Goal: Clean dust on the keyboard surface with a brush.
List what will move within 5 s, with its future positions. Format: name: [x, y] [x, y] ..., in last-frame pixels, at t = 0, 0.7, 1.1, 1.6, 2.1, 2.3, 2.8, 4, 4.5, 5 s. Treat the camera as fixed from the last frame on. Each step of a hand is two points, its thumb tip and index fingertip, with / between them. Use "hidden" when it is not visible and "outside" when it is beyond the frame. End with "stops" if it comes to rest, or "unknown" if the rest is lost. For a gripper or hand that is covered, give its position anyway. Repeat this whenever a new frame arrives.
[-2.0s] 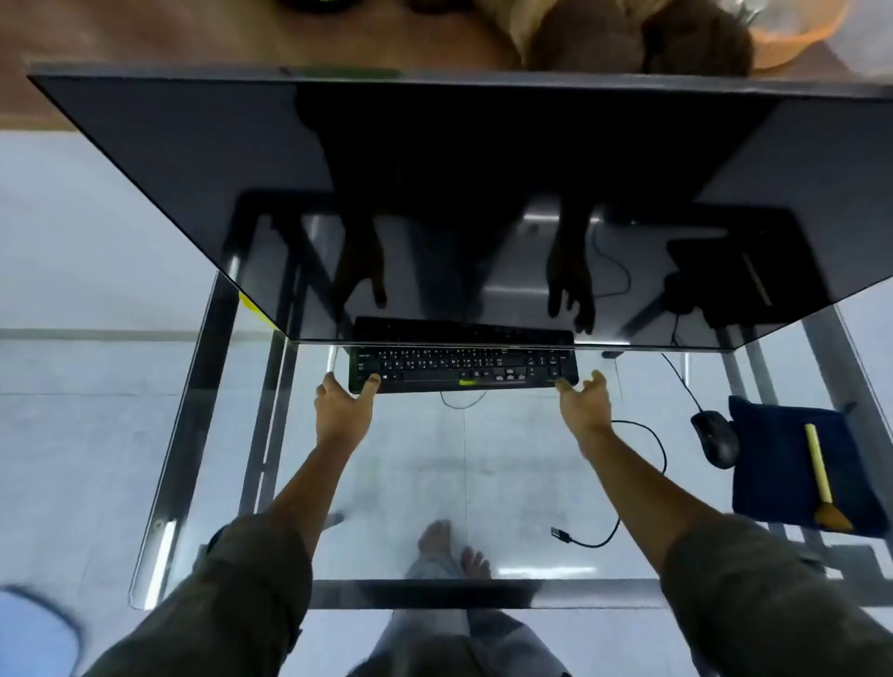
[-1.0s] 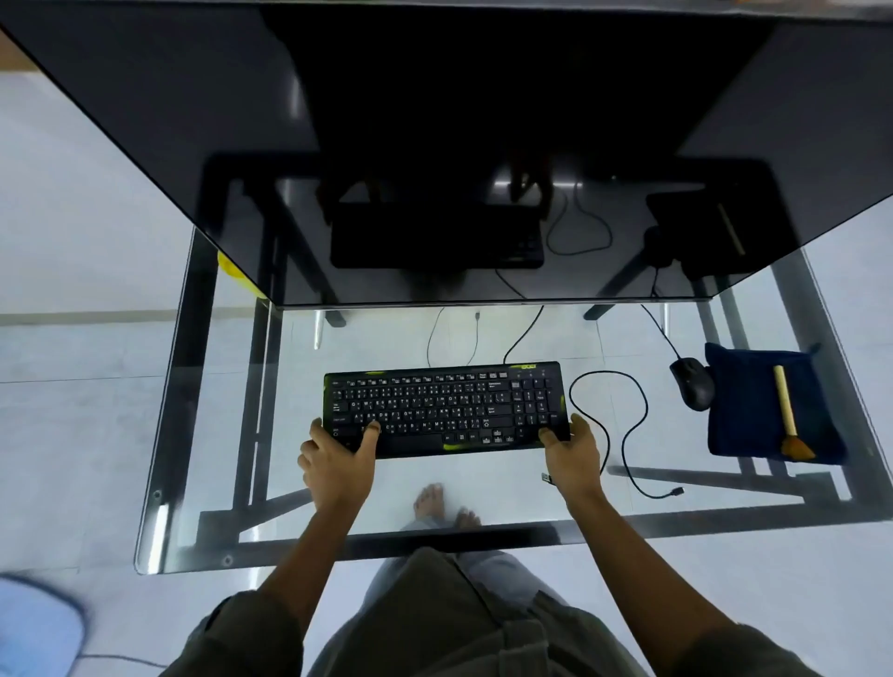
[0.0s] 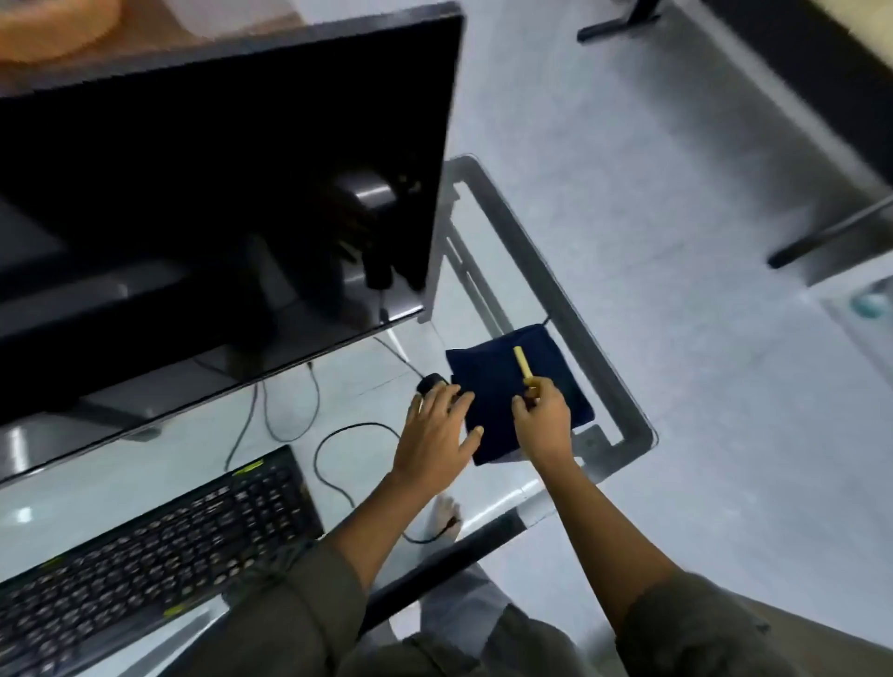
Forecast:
small wooden-handled brush: [529, 380] [522, 389] [321, 461] [3, 625] outside outside outside outside outside outside
left hand: [478, 429]/[468, 396] [463, 422]/[454, 378] [228, 497]/[189, 449] outside outside outside outside outside stops
right hand: [518, 397]/[525, 386] [513, 391]/[515, 390] [313, 469]/[311, 470] [7, 635]/[3, 614] outside outside outside outside outside outside

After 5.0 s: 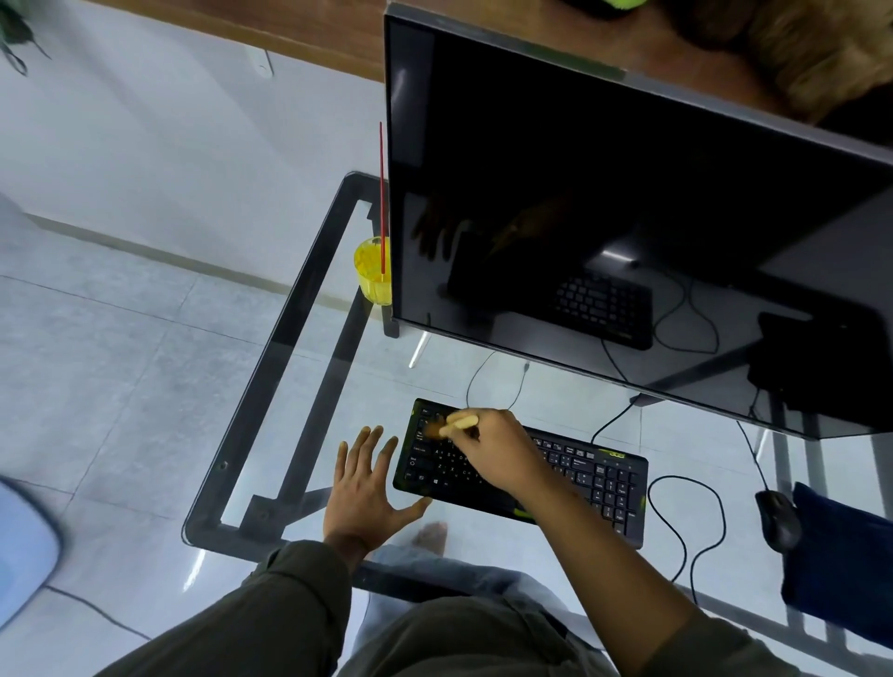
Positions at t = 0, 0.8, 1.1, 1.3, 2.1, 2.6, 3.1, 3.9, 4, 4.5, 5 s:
small wooden-handled brush: [449, 427] [442, 443] [438, 455] [438, 449] [433, 445] [431, 458] [423, 476] [428, 472] [435, 462] [443, 466] [456, 483]
right hand: [447, 430]/[443, 431] [439, 442]/[435, 433] [439, 450]/[435, 439] [436, 452]/[431, 440] [426, 462]/[424, 444] [430, 469]/[425, 449] [421, 487]/[415, 465] [433, 474]/[425, 453] [436, 473]/[429, 454] [443, 479]/[437, 460] [458, 479]/[453, 467]

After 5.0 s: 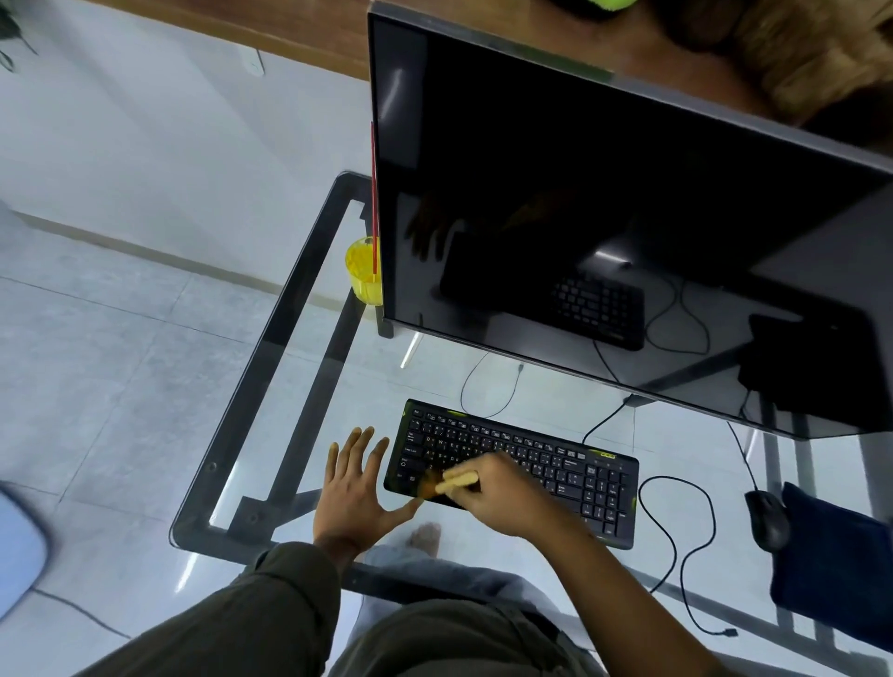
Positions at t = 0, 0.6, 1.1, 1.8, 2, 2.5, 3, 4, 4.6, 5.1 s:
small wooden-handled brush: [446, 484] [463, 467] [453, 454] [450, 429] [447, 425] [450, 434] [468, 438] [479, 439] [486, 431] [493, 438]
right hand: [449, 480]/[444, 468] [460, 475]/[456, 468] [449, 469]/[444, 458] [448, 439]/[443, 423] [446, 438]/[441, 418] [454, 442]/[450, 422] [467, 452]/[464, 434] [483, 444]/[478, 446] [478, 438]/[479, 433] [492, 437]/[488, 444]

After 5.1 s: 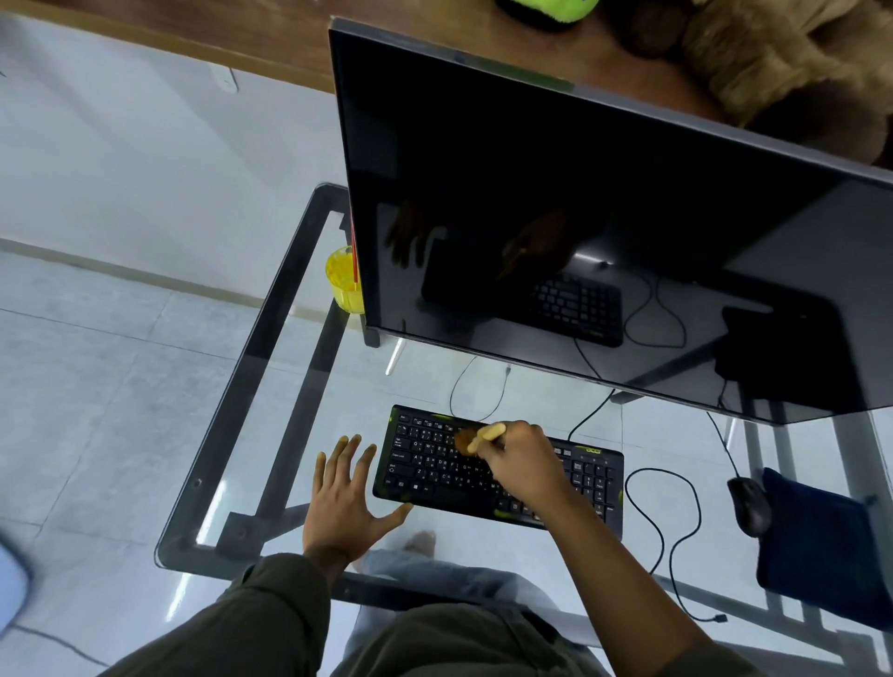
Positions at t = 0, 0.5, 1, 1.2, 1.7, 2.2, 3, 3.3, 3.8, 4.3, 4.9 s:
small wooden-handled brush: [479, 438] [461, 461] [446, 478] [465, 470] [472, 461] [464, 456] [434, 425] [417, 450] [464, 438] [507, 439] [489, 494]
right hand: [478, 437]/[474, 445] [465, 460]/[460, 476] [455, 476]/[457, 488] [466, 474]/[469, 490] [478, 457]/[470, 464] [467, 448]/[463, 443] [427, 442]/[420, 429] [420, 449]/[411, 433] [469, 448]/[464, 435] [502, 450]/[497, 439] [492, 492]/[486, 482]

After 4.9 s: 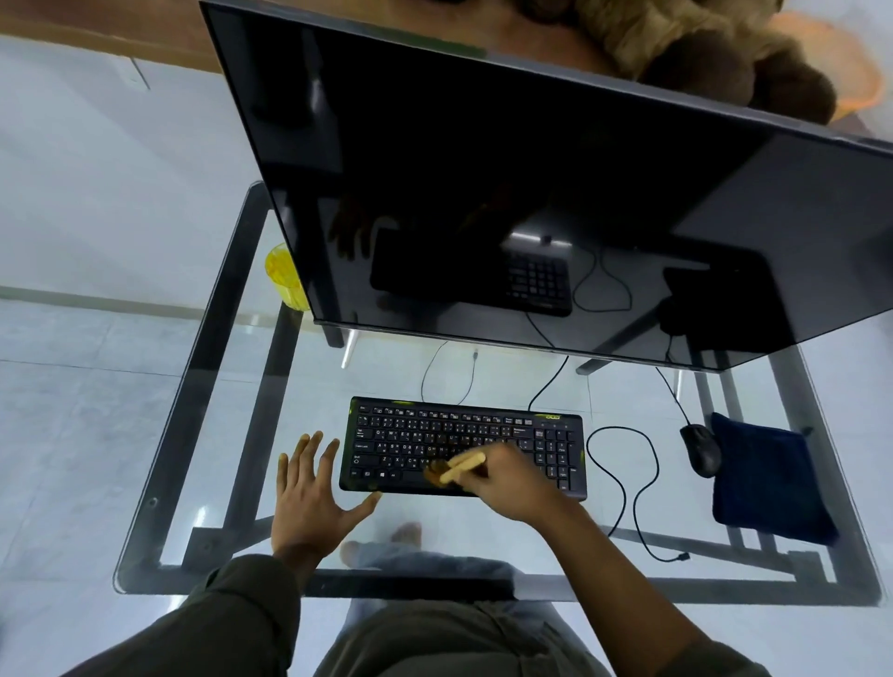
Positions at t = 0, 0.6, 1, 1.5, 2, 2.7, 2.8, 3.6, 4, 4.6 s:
small wooden-handled brush: [455, 470] [451, 453] [418, 461] [494, 451] [522, 463] [512, 433] [494, 441] [467, 425] [444, 437] [491, 412]
right hand: [457, 468]/[451, 459] [446, 461]/[442, 452] [419, 472]/[412, 459] [488, 464]/[479, 454] [524, 466]/[520, 465] [502, 444]/[496, 440] [497, 440]/[490, 436] [467, 428]/[461, 421] [443, 440]/[436, 430] [493, 412]/[488, 409]

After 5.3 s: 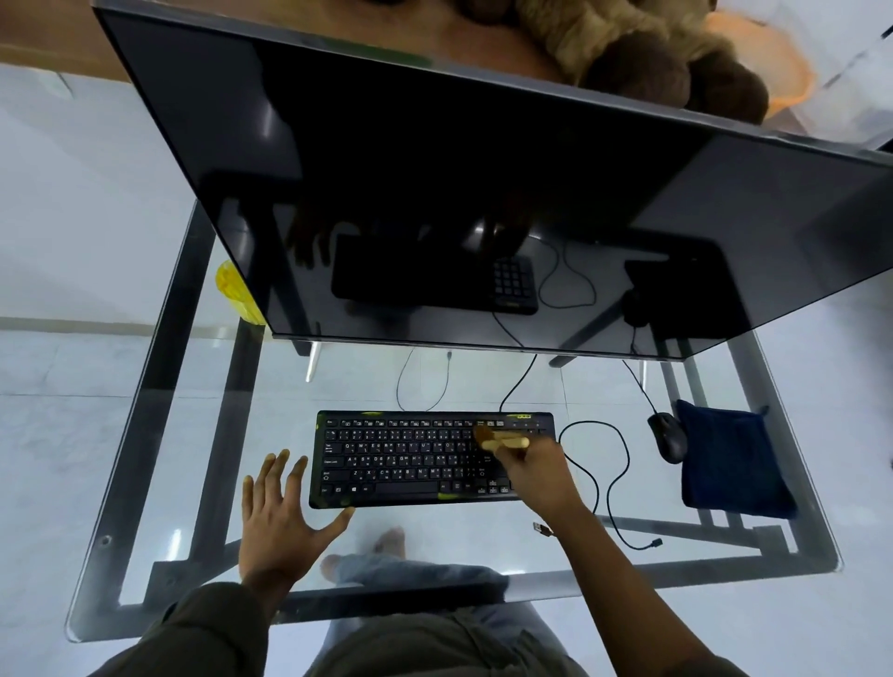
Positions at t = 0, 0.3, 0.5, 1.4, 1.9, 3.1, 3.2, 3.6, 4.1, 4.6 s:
small wooden-handled brush: [500, 442] [507, 440] [488, 464] [510, 475] [553, 468] [543, 440] [548, 443] [559, 461] [558, 472] [543, 466]
right hand: [507, 436]/[505, 441] [504, 443]/[503, 440] [488, 464]/[486, 460] [525, 474]/[515, 481] [560, 471]/[545, 469] [541, 448]/[533, 437] [536, 457]/[526, 448] [560, 466]/[548, 468] [558, 476]/[545, 482] [535, 480]/[523, 481]

